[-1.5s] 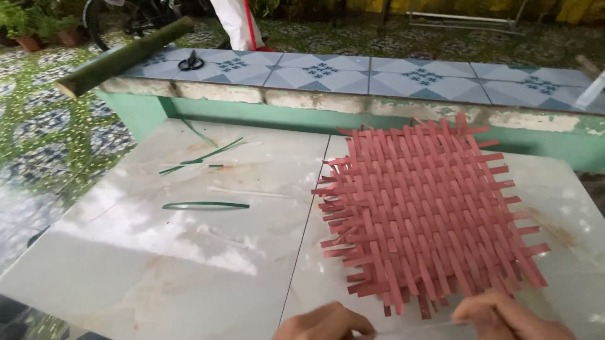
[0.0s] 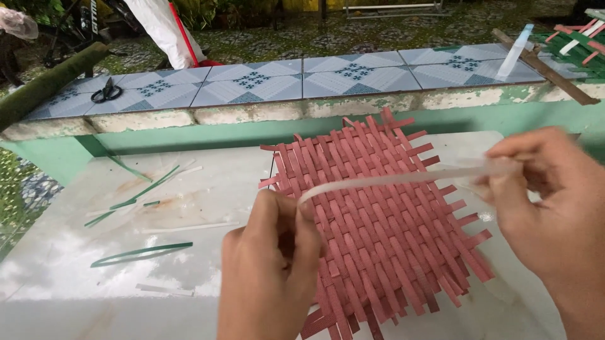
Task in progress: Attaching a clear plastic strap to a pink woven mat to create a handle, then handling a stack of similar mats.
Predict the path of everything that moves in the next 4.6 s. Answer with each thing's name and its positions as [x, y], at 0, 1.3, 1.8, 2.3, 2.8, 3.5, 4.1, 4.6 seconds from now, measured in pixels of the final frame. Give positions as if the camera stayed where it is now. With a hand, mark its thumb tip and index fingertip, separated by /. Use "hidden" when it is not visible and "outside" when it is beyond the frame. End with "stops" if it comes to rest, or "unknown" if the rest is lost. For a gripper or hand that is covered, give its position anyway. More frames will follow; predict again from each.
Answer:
clear plastic strap: [416, 177] [396, 165] [395, 155] [406, 189] [474, 110] [461, 151] [495, 165] [510, 154]
stack of pink woven mats: [373, 222] [373, 222] [373, 222] [373, 222] [364, 224] stops
left hand: [310, 208]/[302, 231] [331, 201]/[336, 215] [332, 205]/[335, 214] [253, 233]/[264, 220] [301, 252]/[303, 240] [316, 258]/[306, 232] [315, 260]/[300, 237] [316, 260]/[303, 235]
right hand: [497, 159]/[497, 155] [425, 170]/[411, 179] [413, 179]/[409, 188] [417, 172]/[412, 180] [412, 173]/[413, 183] [410, 182]/[412, 182] [415, 190]/[417, 192] [413, 189]/[413, 198]

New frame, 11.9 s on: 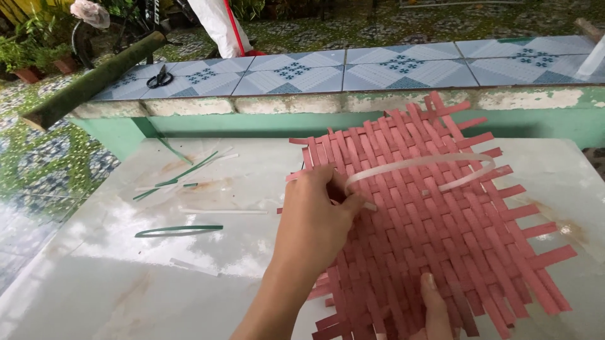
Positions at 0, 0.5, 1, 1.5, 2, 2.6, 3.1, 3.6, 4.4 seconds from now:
clear plastic strap: [444, 158] [442, 151] [445, 150] [443, 146] [443, 151] [450, 167] [455, 170] [450, 167] [446, 165]
left hand: [354, 195]/[349, 206] [354, 196]/[354, 204] [357, 192]/[358, 203] [372, 193]/[368, 194] [364, 197]/[370, 210] [377, 199]/[365, 214] [383, 206]/[367, 207] [382, 210]/[366, 216] [374, 199]/[365, 213]

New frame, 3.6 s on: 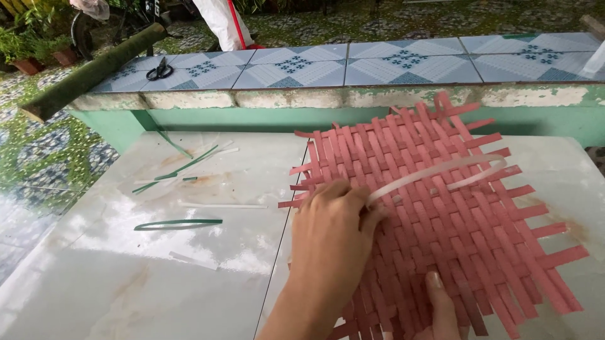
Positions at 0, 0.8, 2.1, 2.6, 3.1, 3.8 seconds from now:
clear plastic strap: [452, 164] [447, 162] [450, 187] [450, 187] [434, 180] [425, 122]
stack of pink woven mats: [427, 222] [429, 219] [411, 230] [411, 230] [396, 227] [395, 192]
left hand: [382, 208]/[364, 214] [374, 197]/[364, 211] unknown
right hand: [436, 265]/[430, 255] [436, 260]/[409, 247] unknown

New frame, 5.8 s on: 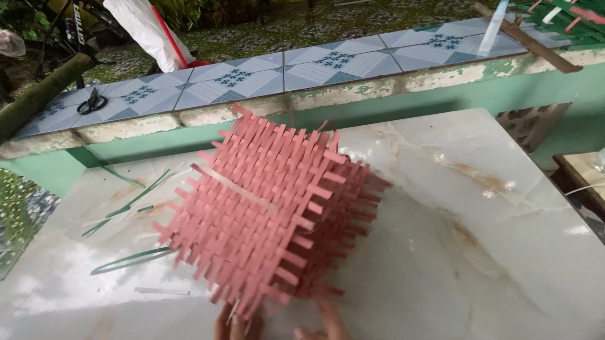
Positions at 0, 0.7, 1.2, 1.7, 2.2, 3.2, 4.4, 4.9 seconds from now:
clear plastic strap: [232, 185] [204, 175] [178, 165] [151, 168] [140, 182] [140, 182] [208, 165] [232, 161]
stack of pink woven mats: [274, 208] [268, 204] [262, 201] [252, 215] [242, 221] [242, 221] [246, 210] [254, 210]
right hand: [299, 327]/[315, 287] [378, 183]/[375, 167] [363, 204]/[373, 189] [337, 267]/[354, 238] [339, 205]/[338, 198] [323, 190]/[317, 194] [337, 209]/[329, 211] [345, 215]/[335, 216]

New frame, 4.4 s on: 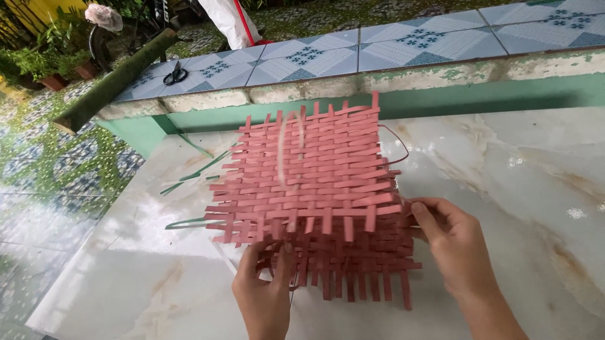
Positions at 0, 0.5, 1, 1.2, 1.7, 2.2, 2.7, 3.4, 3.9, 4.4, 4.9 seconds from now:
clear plastic strap: [282, 144] [304, 142] [279, 146] [279, 146] [294, 147] [288, 149] [293, 152] [277, 154] [271, 150] [224, 159] [259, 146]
stack of pink woven mats: [314, 194] [320, 194] [313, 194] [313, 194] [316, 195] [313, 196] [313, 197] [306, 198] [307, 197] [301, 202] [303, 195]
left hand: [286, 246]/[279, 241] [285, 248]/[284, 245] [285, 251]/[286, 251] [284, 253]/[285, 251] [281, 288]/[282, 287] [376, 279]/[373, 268] [341, 249]/[354, 244] [348, 248]/[355, 256] [351, 247]/[359, 242] [352, 250]/[356, 249] [348, 250]/[364, 256]
right hand: [415, 207]/[403, 207] [419, 214]/[406, 213] [418, 209]/[405, 204] [416, 207]/[403, 201] [413, 217]/[403, 209] [414, 217]/[403, 210] [409, 225]/[399, 218] [397, 226]/[391, 218] [404, 219]/[393, 213] [392, 210]/[380, 199] [388, 210]/[382, 209]

